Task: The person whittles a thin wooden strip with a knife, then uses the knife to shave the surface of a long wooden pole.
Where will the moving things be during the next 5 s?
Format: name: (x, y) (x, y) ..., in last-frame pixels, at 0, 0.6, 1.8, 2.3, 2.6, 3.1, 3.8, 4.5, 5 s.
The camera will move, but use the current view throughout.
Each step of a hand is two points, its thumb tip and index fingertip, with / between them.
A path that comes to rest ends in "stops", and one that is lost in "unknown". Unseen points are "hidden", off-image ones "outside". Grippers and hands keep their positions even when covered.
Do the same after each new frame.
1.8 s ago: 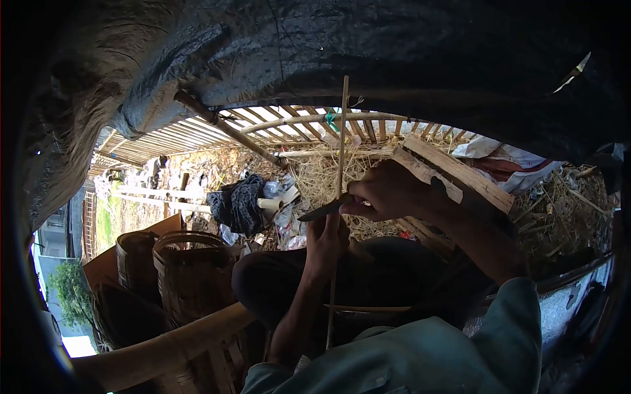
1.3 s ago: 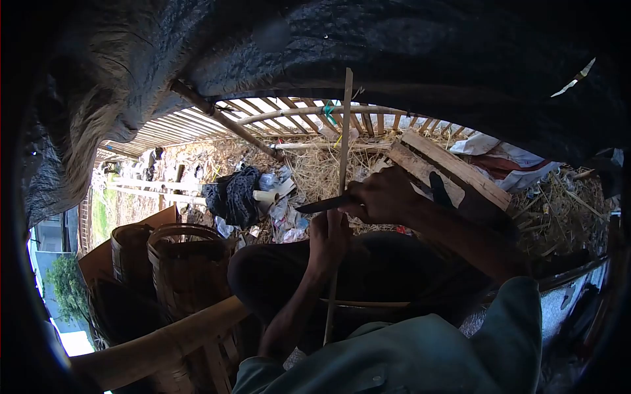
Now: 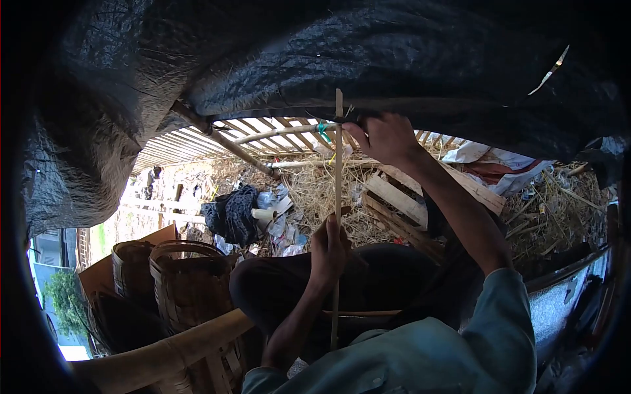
long flat bamboo strip: (338, 212) (350, 214) (350, 212) (344, 213) (343, 221) (335, 218) (334, 221) (326, 216) (325, 217)
knife with pink handle: (355, 119) (355, 128) (396, 95) (355, 159) (366, 117) (338, 171) (357, 133) (383, 96) (336, 125)
left hand: (331, 216)/(347, 211) (344, 220)/(355, 238) (345, 219)/(352, 235) (341, 219)/(351, 227) (349, 228)/(344, 227) (340, 224)/(335, 227) (341, 227)/(339, 232) (325, 218)/(338, 233) (323, 213)/(341, 227)
right hand: (347, 126)/(366, 132) (350, 136)/(369, 139) (389, 106)/(391, 105) (353, 165)/(366, 163) (362, 122)/(377, 128) (342, 175)/(362, 169) (357, 138)/(371, 143) (385, 95)/(403, 119) (333, 133)/(349, 150)

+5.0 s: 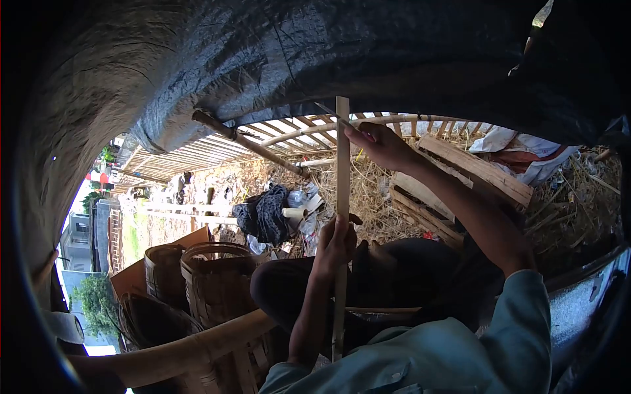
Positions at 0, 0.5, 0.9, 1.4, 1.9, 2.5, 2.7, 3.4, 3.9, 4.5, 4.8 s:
long flat bamboo strip: (342, 217) (349, 223) (341, 210) (320, 207) (320, 206) (325, 210) (325, 211) (322, 221) (327, 218) (338, 214) (338, 213)
knife with pink handle: (348, 125) (349, 135) (362, 118) (362, 136) (357, 130) (331, 191) (330, 195) (329, 178) (327, 186) (382, 83) (354, 131)
left hand: (340, 213)/(360, 226) (343, 202)/(356, 209) (349, 210)/(358, 213) (328, 207)/(337, 208) (333, 208)/(335, 205) (327, 202)/(332, 208) (331, 207)/(329, 202) (327, 206)/(326, 210) (335, 207)/(332, 203) (344, 212)/(344, 218) (342, 209)/(345, 219)
right hand: (345, 133)/(364, 149) (340, 155)/(352, 154) (347, 138)/(356, 143) (350, 138)/(363, 152) (345, 148)/(359, 166) (337, 199)/(353, 190) (334, 203)/(354, 192) (330, 189)/(350, 180) (328, 197)/(352, 180) (384, 84)/(405, 109) (360, 136)/(373, 144)

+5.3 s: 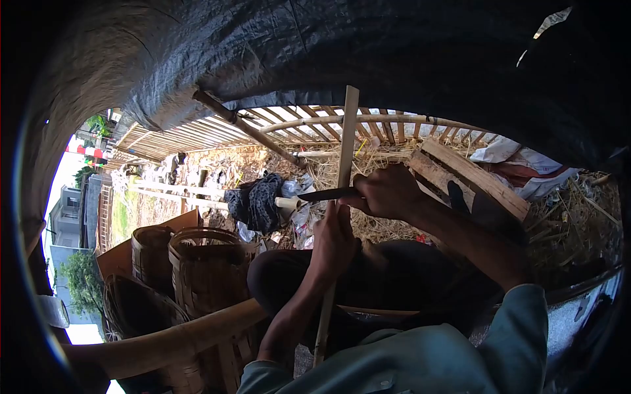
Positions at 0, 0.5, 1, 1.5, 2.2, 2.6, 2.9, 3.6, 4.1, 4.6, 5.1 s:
long flat bamboo strip: (340, 213) (340, 213) (345, 212) (337, 220) (338, 215) (340, 217) (342, 220) (339, 214) (346, 220) (336, 220) (342, 226)
knife with pink handle: (343, 193) (388, 97) (348, 179) (339, 199) (374, 118) (341, 205) (349, 164) (372, 120) (361, 174) (361, 154) (360, 155)
left hand: (348, 209)/(343, 203) (347, 210)/(346, 214) (344, 198)/(356, 212) (343, 206)/(341, 207) (337, 196)/(346, 220) (345, 213)/(348, 206) (348, 213)/(345, 217) (339, 197)/(344, 216) (348, 200)/(357, 209) (342, 202)/(346, 208) (349, 209)/(351, 210)
right hand: (343, 202)/(370, 192) (396, 100)/(416, 122) (355, 183)/(371, 177) (341, 208)/(364, 190) (383, 123)/(392, 138) (346, 214)/(369, 197) (349, 173)/(373, 164) (377, 125)/(388, 140) (342, 192)/(354, 189) (349, 167)/(361, 169) (346, 177)/(359, 174)

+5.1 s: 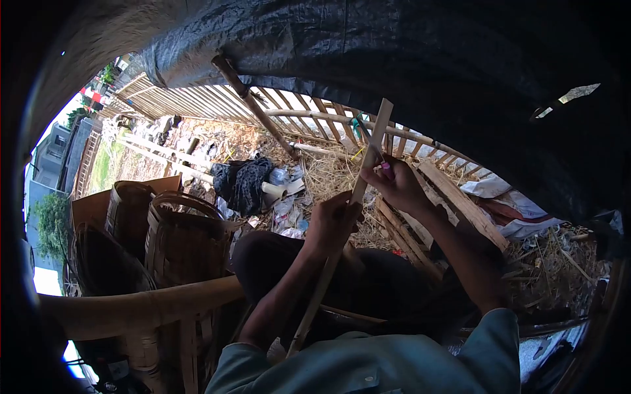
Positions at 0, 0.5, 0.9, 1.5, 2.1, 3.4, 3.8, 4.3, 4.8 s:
long flat bamboo strip: (347, 221) (366, 214) (368, 222) (348, 196) (364, 173) (402, 207) (384, 188) (351, 175) (364, 173)
knife with pink handle: (380, 158) (402, 126) (415, 113) (426, 122) (444, 131) (458, 132) (441, 118) (415, 117) (435, 98)
left hand: (358, 206)/(358, 207) (358, 248)/(369, 254) (342, 290)/(349, 293) (347, 230)/(343, 236) (368, 194)/(358, 194) (411, 197)/(400, 204) (399, 179)/(386, 200) (354, 164)/(364, 192) (365, 172)/(364, 200)
right hand: (362, 175)/(373, 175) (380, 145)/(384, 153) (394, 125)/(397, 134) (414, 127)/(411, 138) (422, 140)/(421, 145) (435, 135)/(446, 152) (444, 128)/(429, 146) (413, 129)/(407, 121) (441, 104)/(435, 107)

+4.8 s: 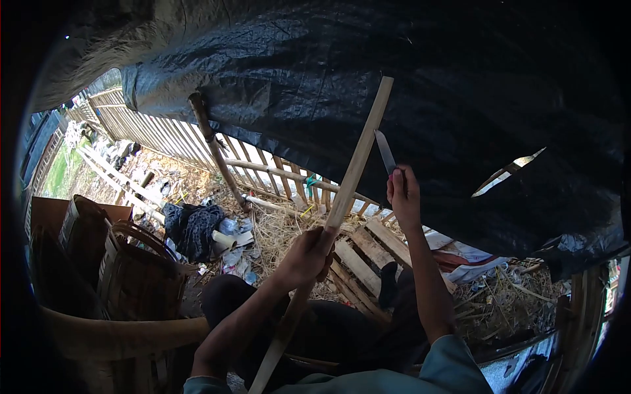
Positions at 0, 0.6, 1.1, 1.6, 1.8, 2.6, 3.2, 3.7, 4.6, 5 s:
knife with pink handle: (390, 165) (376, 173) (382, 168) (380, 170) (379, 173) (378, 171) (381, 174) (378, 175) (368, 184) (348, 203)
left hand: (333, 226)/(330, 249) (328, 223)/(324, 246) (331, 224)/(326, 245) (332, 225)/(328, 247) (333, 225)/(329, 248) (333, 226)/(328, 248) (333, 230)/(328, 244) (334, 230)/(329, 244) (333, 225)/(328, 241) (329, 222)/(323, 236)
right hand: (395, 171)/(390, 173) (380, 178)/(378, 180) (387, 172)/(385, 178) (384, 176)/(382, 181) (382, 178)/(381, 181) (381, 177)/(379, 183) (386, 179)/(386, 183) (384, 179)/(386, 183) (374, 189)/(374, 192) (356, 209)/(358, 213)

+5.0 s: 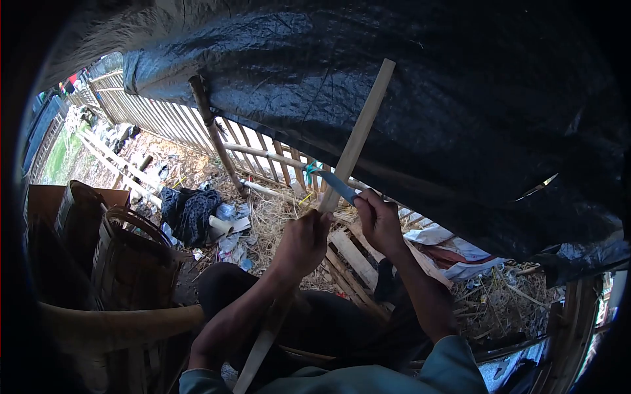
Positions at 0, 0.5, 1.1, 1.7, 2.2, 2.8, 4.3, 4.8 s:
long flat bamboo strip: (323, 215) (323, 217) (342, 225) (333, 223) (336, 222) (334, 216) (335, 212) (329, 210)
knife with pink handle: (350, 195) (366, 179) (397, 160) (382, 157) (388, 160) (381, 158) (374, 169) (368, 169)
left hand: (329, 215)/(322, 229) (330, 219)/(323, 232) (347, 234)/(338, 250) (338, 228)/(330, 245) (341, 231)/(334, 242) (340, 225)/(330, 237) (336, 228)/(328, 243) (332, 224)/(324, 242)
right hand: (357, 202)/(359, 206) (369, 188)/(370, 191) (397, 164)/(396, 155) (385, 170)/(386, 149) (391, 168)/(392, 149) (383, 170)/(384, 150) (377, 177)/(373, 182) (373, 178)/(371, 180)

